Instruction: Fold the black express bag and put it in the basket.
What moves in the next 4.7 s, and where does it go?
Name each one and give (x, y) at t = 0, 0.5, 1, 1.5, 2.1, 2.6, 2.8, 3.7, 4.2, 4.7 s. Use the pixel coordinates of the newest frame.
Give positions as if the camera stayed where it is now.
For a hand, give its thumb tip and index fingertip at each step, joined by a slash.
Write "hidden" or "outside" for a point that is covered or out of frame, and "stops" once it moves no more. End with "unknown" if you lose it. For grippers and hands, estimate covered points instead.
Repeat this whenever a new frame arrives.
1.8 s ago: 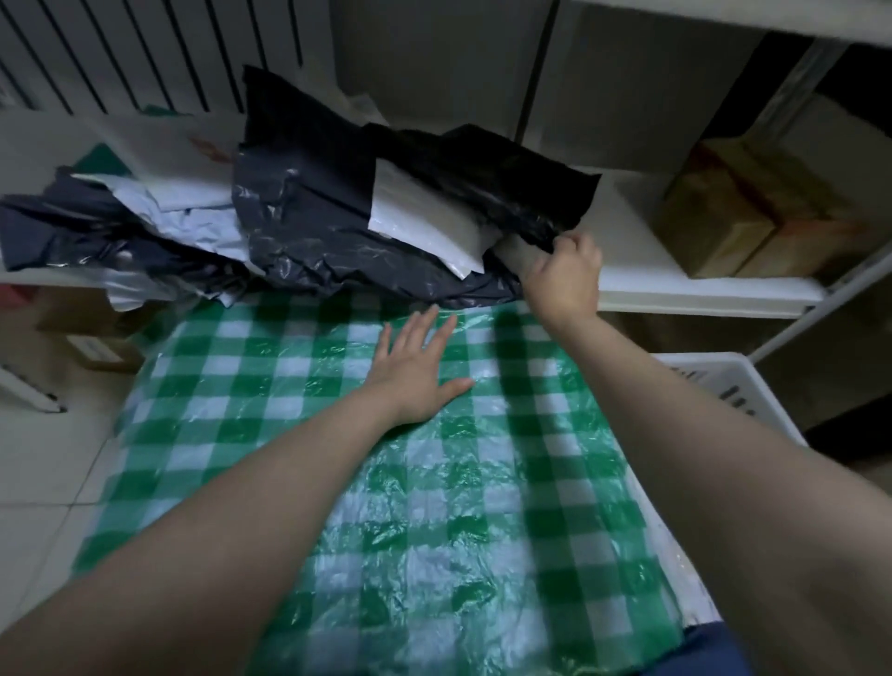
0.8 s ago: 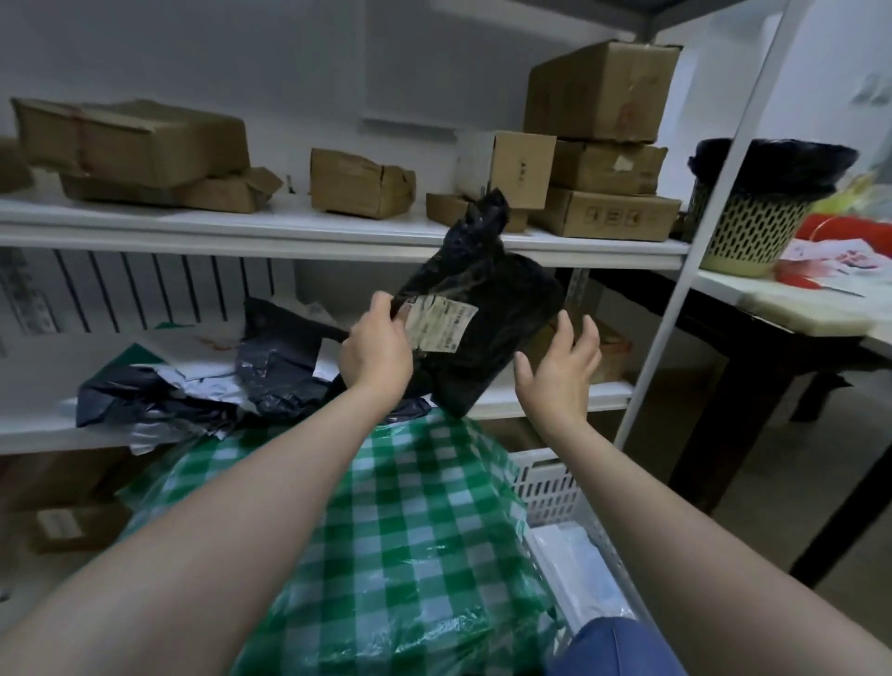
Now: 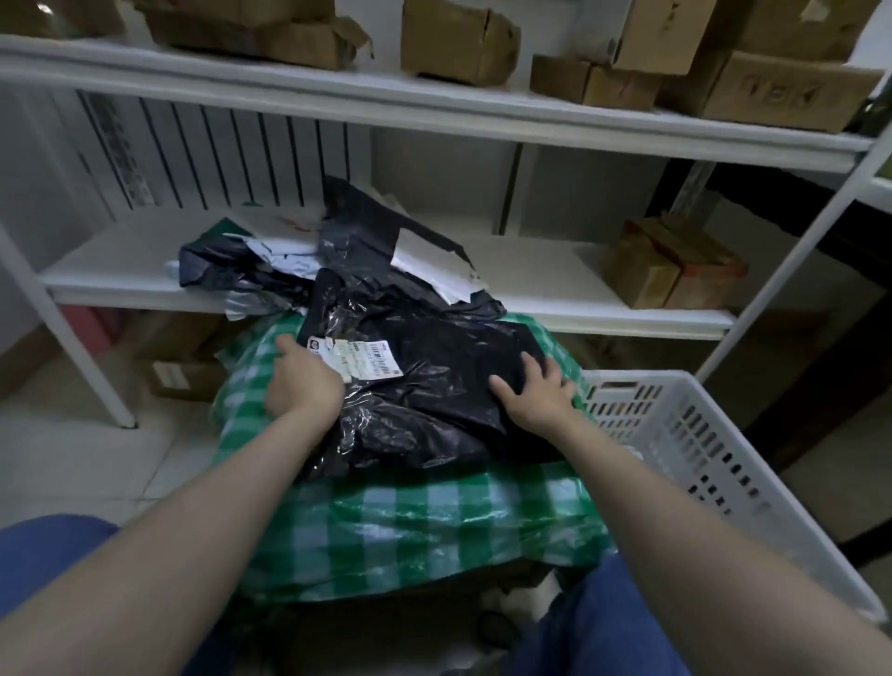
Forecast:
black express bag: (425, 390) (410, 404) (410, 406) (407, 413) (408, 414) (413, 404) (413, 405) (417, 414) stops
small white bubble mailer: (432, 265) (432, 265) (432, 265) (432, 265) (432, 265) (432, 265) (432, 265) (421, 246) (458, 298) (450, 317)
small white labeled pouch: hidden hidden hidden hidden hidden hidden hidden (435, 248) (450, 247) (471, 368)
left hand: (310, 360)/(286, 348) (419, 414)/(399, 382) (421, 417)/(400, 384) (400, 362)/(392, 331) (394, 369)/(382, 344) (413, 403)/(387, 374) (413, 408)/(388, 377) (387, 302)/(375, 270) (423, 255)/(381, 198) (414, 314)/(410, 299)
right hand: (490, 374)/(522, 353) (420, 429)/(438, 390) (437, 424)/(455, 393) (395, 375)/(417, 345) (420, 369)/(445, 348) (442, 403)/(473, 378) (445, 408)/(474, 386) (430, 290)/(432, 265) (504, 252)/(484, 241) (493, 290)/(481, 279)

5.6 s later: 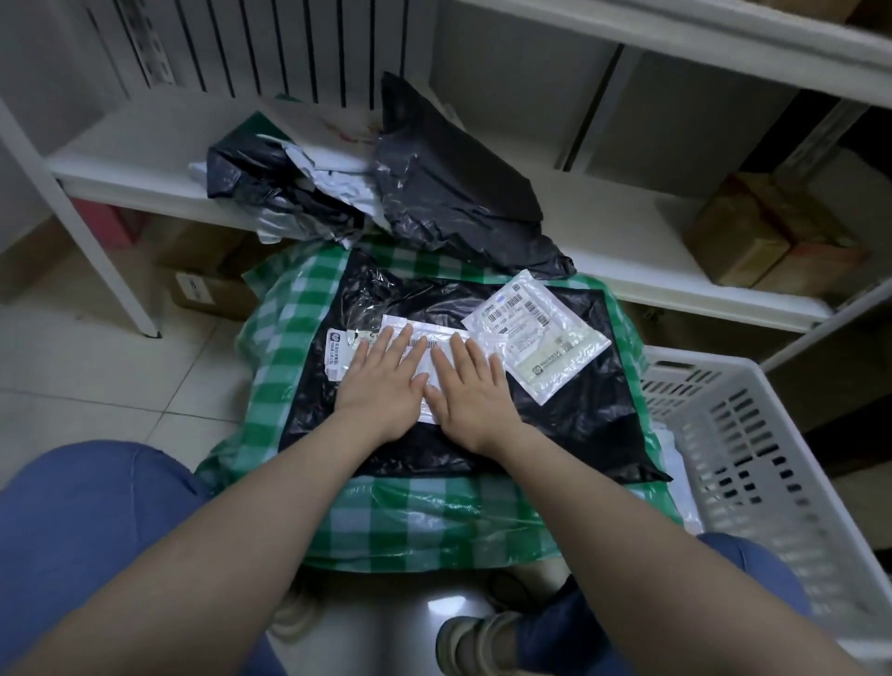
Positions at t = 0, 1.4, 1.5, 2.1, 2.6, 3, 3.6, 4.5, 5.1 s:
black express bag: (467, 383) (467, 383) (467, 383) (467, 383) (479, 387) (519, 374) (694, 412) (682, 502) (652, 510)
small white bubble mailer: (426, 365) (442, 414) (442, 414) (442, 414) (433, 414) (483, 408) (698, 425) (670, 470) (657, 467)
small white labeled pouch: (537, 334) (460, 364) (448, 359) (445, 364) (457, 370) (501, 359) (703, 386) (690, 476) (681, 482)
left hand: (421, 366)/(420, 329) (436, 346)/(430, 306) (438, 346)/(438, 309) (432, 361)/(428, 324) (393, 338)/(349, 294) (465, 338)/(415, 284) (667, 347)/(684, 283) (687, 407)/(746, 398) (641, 433)/(642, 427)
right hand: (428, 384)/(438, 345) (484, 349)/(514, 340) (453, 349)/(474, 321) (440, 363)/(457, 334) (580, 390)/(621, 351) (631, 370)/(644, 362) (786, 423)/(823, 425) (711, 553)/(741, 556) (654, 548)/(696, 554)

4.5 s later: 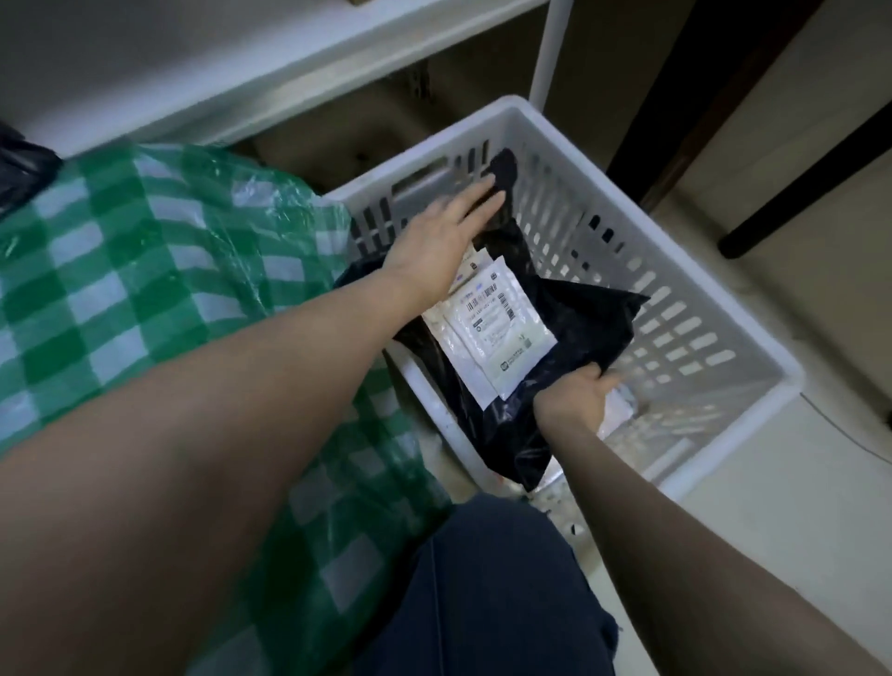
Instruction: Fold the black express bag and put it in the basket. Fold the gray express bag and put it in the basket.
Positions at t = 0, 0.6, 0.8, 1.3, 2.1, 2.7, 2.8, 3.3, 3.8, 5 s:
black express bag: (516, 348) (503, 363) (509, 367) (517, 359) (469, 263) stops
gray express bag: (21, 167) (21, 167) (21, 167) (21, 167) (21, 167) (26, 61) (69, 98) (70, 48) (48, 106) (224, 362)
small white bubble mailer: (460, 348) (466, 332) (467, 327) (466, 343) hidden hidden hidden hidden hidden hidden
left hand: (431, 253)/(494, 185) (415, 313)/(424, 294) (404, 316)/(411, 290) (392, 308)/(400, 254) outside outside outside unknown
right hand: (560, 398)/(594, 374) (510, 420)/(558, 387) (504, 413)/(533, 402) (490, 391)/(503, 401) outside outside unknown

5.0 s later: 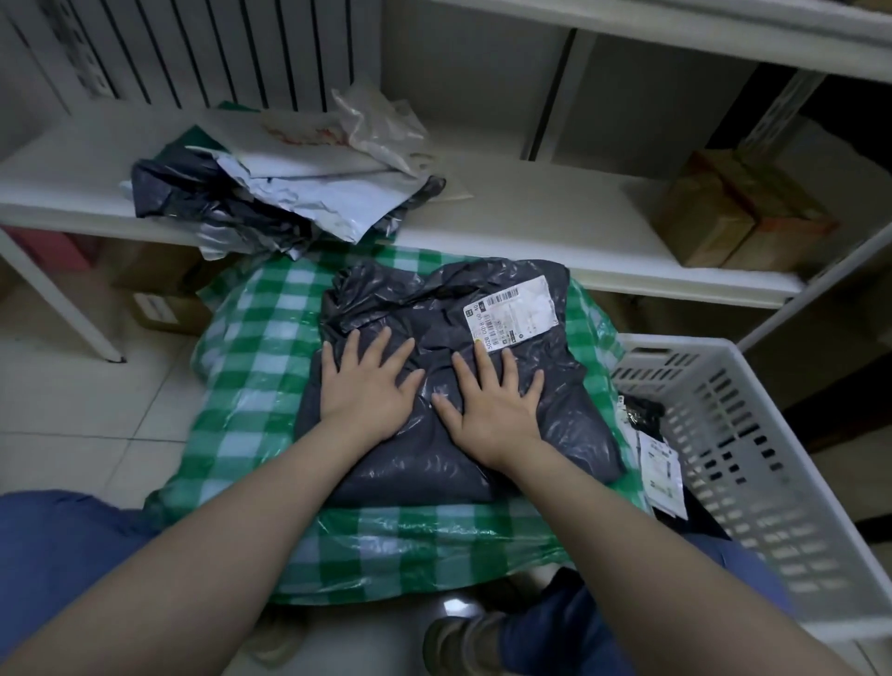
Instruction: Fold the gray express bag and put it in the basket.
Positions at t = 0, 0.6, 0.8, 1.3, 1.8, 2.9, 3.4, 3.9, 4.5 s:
gray express bag: (453, 383) (444, 377) (444, 371) (444, 380) (442, 404) stops
translucent white plastic bag: (382, 128) (382, 128) (382, 128) (382, 128) (382, 128) (382, 128) (366, 120) (419, 184) (521, 253)
left hand: (421, 365)/(408, 331) (452, 398)/(435, 361) (454, 405)/(434, 364) (444, 394)/(430, 351) (432, 328)/(413, 296) (339, 165)/(319, 155) (329, 182)/(303, 161) (389, 202)/(393, 183) (465, 132)/(455, 140)
right hand: (435, 390)/(456, 348) (440, 404)/(461, 360) (450, 409)/(477, 365) (468, 381)/(493, 368) (458, 333)/(480, 309) (384, 170)/(398, 162) (384, 180)/(402, 172) (492, 252)/(481, 234) (633, 197)/(633, 215)

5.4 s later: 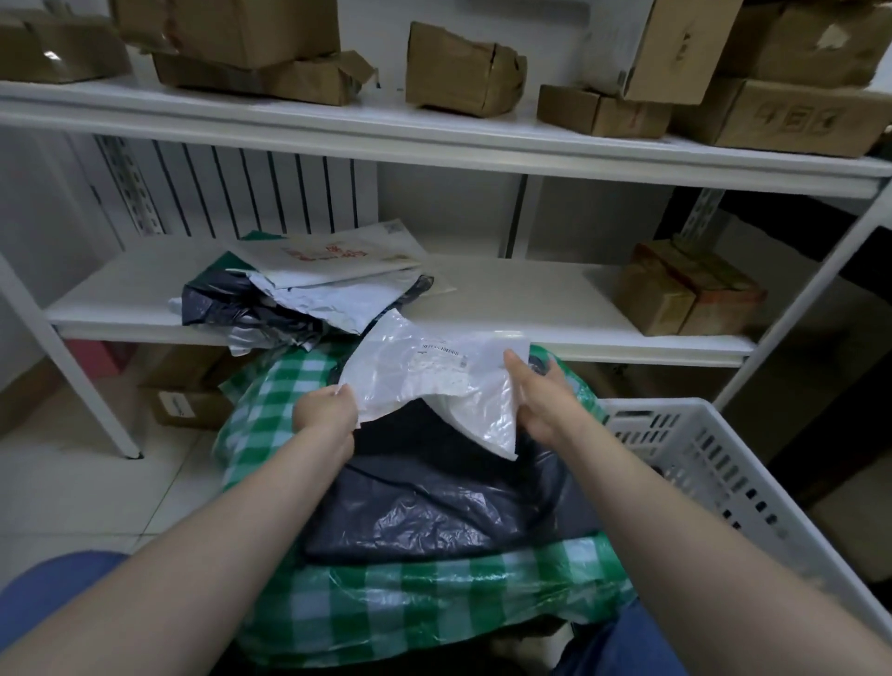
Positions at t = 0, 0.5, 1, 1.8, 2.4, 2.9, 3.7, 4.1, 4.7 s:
translucent white plastic bag: (439, 376) (438, 395) (440, 421) (449, 426) (440, 419) (438, 422) (432, 426) (433, 422) (423, 440)
left hand: (342, 384)/(349, 388) (344, 389)/(330, 396) (370, 371)/(342, 378) (358, 336)/(369, 342) (438, 421)/(431, 387) (436, 430)/(429, 399) (421, 418)/(410, 388) (416, 429)/(410, 402) (360, 334)/(340, 314)
right hand: (500, 352)/(526, 359) (528, 389)/(524, 351) (507, 380)/(527, 371) (528, 353)/(528, 365) (449, 425)/(462, 393) (447, 432)/(460, 403) (429, 412)/(445, 386) (429, 418)/(446, 393) (410, 384)/(430, 370)

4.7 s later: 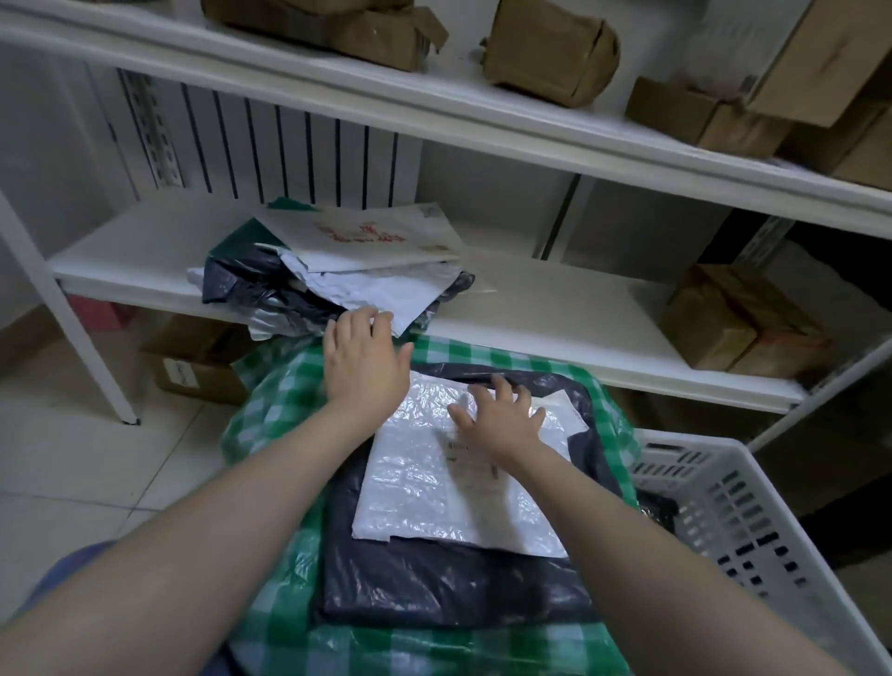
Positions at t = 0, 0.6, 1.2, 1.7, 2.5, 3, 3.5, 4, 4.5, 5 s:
white bag with red print: (362, 237) (357, 231) (467, 248) (524, 344) (498, 469) (489, 477) (482, 482) (477, 478) stops
left hand: (406, 342)/(384, 316) (355, 272)/(335, 270) (397, 267)/(421, 237) (456, 362)/(483, 370) (371, 526)/(402, 518) (489, 519)/(483, 471) (489, 532)/(479, 479) (470, 461)/(460, 419) (467, 464)/(457, 425) (432, 463)/(387, 415)
right hand: (453, 403)/(472, 386) (426, 415)/(448, 402) (481, 358)/(508, 367) (620, 420)/(626, 395) (635, 533)/(658, 536) (497, 527)/(519, 468) (496, 530)/(517, 478) (494, 466)/(518, 426) (492, 466)/(512, 432) (530, 481)/(579, 446)

